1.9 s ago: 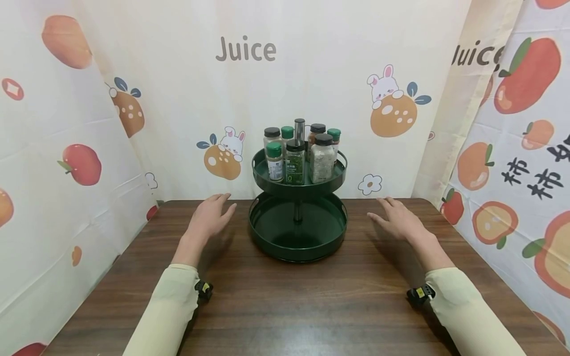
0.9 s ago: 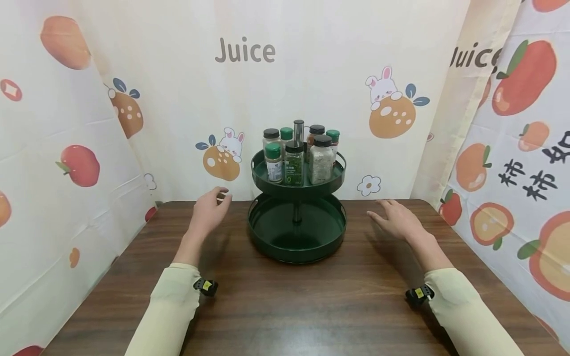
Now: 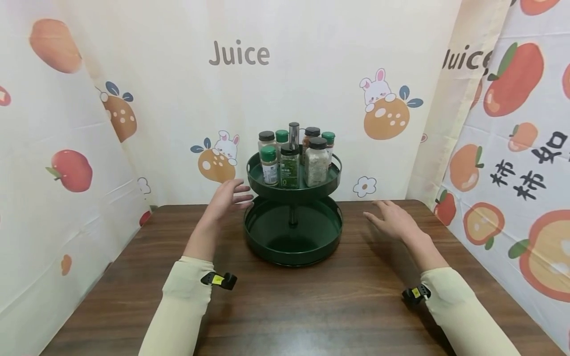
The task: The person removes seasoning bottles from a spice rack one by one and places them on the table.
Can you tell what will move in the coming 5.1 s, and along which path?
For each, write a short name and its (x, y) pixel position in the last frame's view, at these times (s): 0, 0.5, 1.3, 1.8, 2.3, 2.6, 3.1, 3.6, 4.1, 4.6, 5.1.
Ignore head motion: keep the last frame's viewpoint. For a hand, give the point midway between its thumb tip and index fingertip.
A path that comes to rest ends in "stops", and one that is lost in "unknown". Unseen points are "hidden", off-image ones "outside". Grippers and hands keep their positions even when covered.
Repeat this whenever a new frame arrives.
left hand: (241, 179) (252, 174) stops
right hand: (371, 209) (370, 211) (369, 210) (369, 204) (365, 194) (365, 189) (365, 178) (359, 168) (348, 159) (334, 153) (325, 148)

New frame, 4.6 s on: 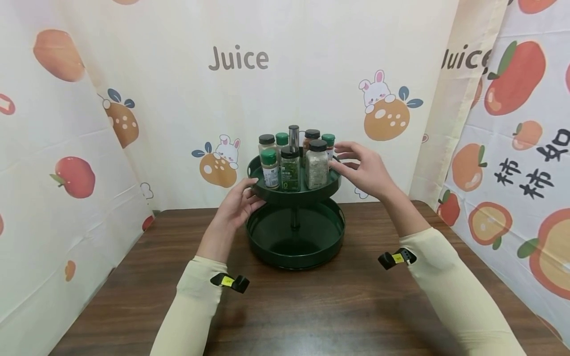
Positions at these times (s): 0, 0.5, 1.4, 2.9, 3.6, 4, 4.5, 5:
black-lidded jar of pale seasoning: (317, 165) (317, 165) (317, 165) hidden (317, 164) (317, 160) (319, 154) (317, 151)
right hand: (334, 155) (325, 149) (313, 152) unknown

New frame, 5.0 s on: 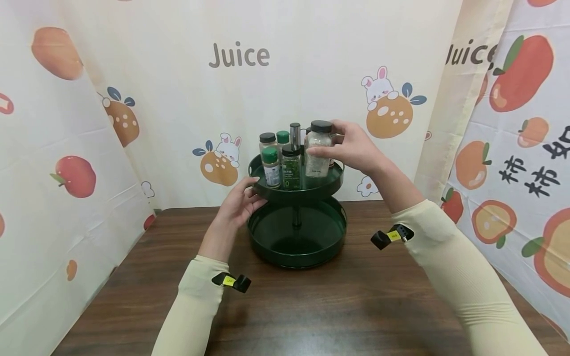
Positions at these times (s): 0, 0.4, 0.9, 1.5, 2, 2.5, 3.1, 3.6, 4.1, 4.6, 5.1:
black-lidded jar of pale seasoning: (319, 149) (315, 151) (310, 161) (304, 180) (300, 196) (296, 209) (292, 219) (288, 229) (282, 241) (277, 249) (272, 257)
right hand: (313, 139) (308, 139) (303, 149) (299, 169) (297, 186) (292, 201) (288, 211) (282, 222) (276, 233) (271, 241) (265, 250)

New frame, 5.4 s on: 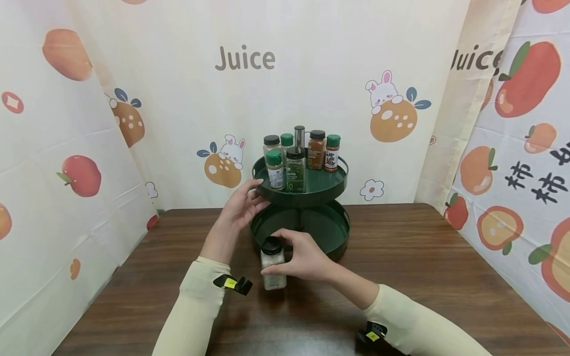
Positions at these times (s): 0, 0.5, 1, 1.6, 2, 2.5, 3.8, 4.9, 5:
right hand: (265, 257) (263, 262) (263, 264) (262, 268) (263, 270) (263, 270) (276, 243) (308, 205) (309, 202)

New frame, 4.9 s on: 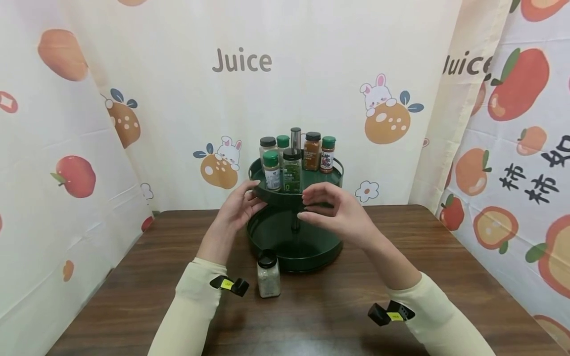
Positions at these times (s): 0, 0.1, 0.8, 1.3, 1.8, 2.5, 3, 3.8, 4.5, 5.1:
right hand: (304, 205) (305, 202) (314, 177) (310, 166) (304, 162) (293, 158) (289, 158) (287, 162) stops

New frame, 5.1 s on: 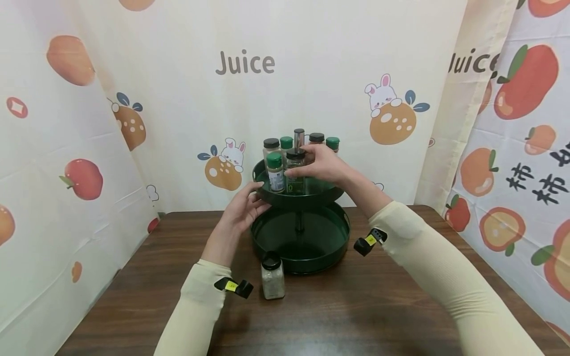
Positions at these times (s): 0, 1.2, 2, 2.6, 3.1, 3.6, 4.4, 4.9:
black-lidded herb jar with green label: (296, 171) (294, 165) (292, 171) (289, 181) (294, 192) (297, 213) (302, 232) (303, 242)
right hand: (289, 164) (285, 156) (283, 162) (281, 173) (286, 185) (289, 208) (295, 228) (296, 236)

